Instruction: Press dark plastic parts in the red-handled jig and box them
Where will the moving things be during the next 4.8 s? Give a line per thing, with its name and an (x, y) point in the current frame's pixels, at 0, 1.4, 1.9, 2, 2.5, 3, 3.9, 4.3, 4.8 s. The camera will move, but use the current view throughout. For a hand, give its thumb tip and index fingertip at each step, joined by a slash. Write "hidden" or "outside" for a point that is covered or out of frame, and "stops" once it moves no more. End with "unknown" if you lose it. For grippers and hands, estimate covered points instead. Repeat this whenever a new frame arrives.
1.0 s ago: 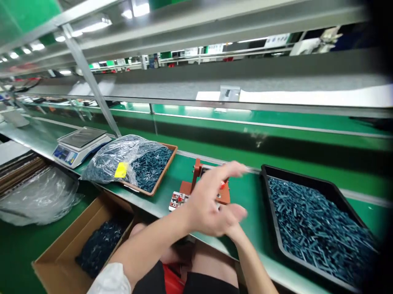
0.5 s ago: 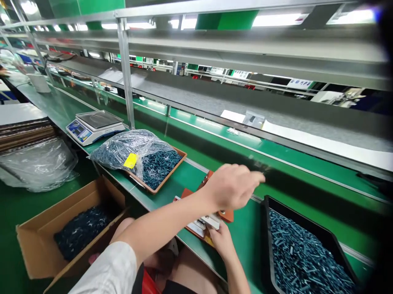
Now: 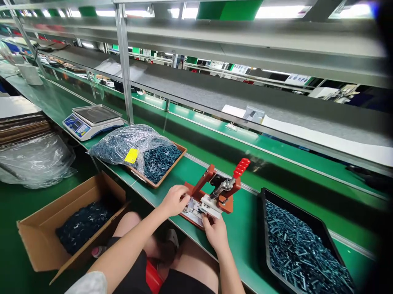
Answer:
small dark plastic part: hidden hidden hidden hidden (155, 163) (190, 195) hidden hidden hidden
small dark plastic part: hidden hidden hidden (287, 250) (295, 255) (265, 240) (224, 221) (214, 217) hidden
left hand: (190, 195)/(192, 191) (126, 191)/(128, 186) (157, 176)/(156, 176) (156, 175)/(154, 176) (157, 166)/(156, 161) (191, 196)/(189, 192) (197, 205)/(197, 207) (200, 210)/(198, 208) (199, 213)/(199, 208)

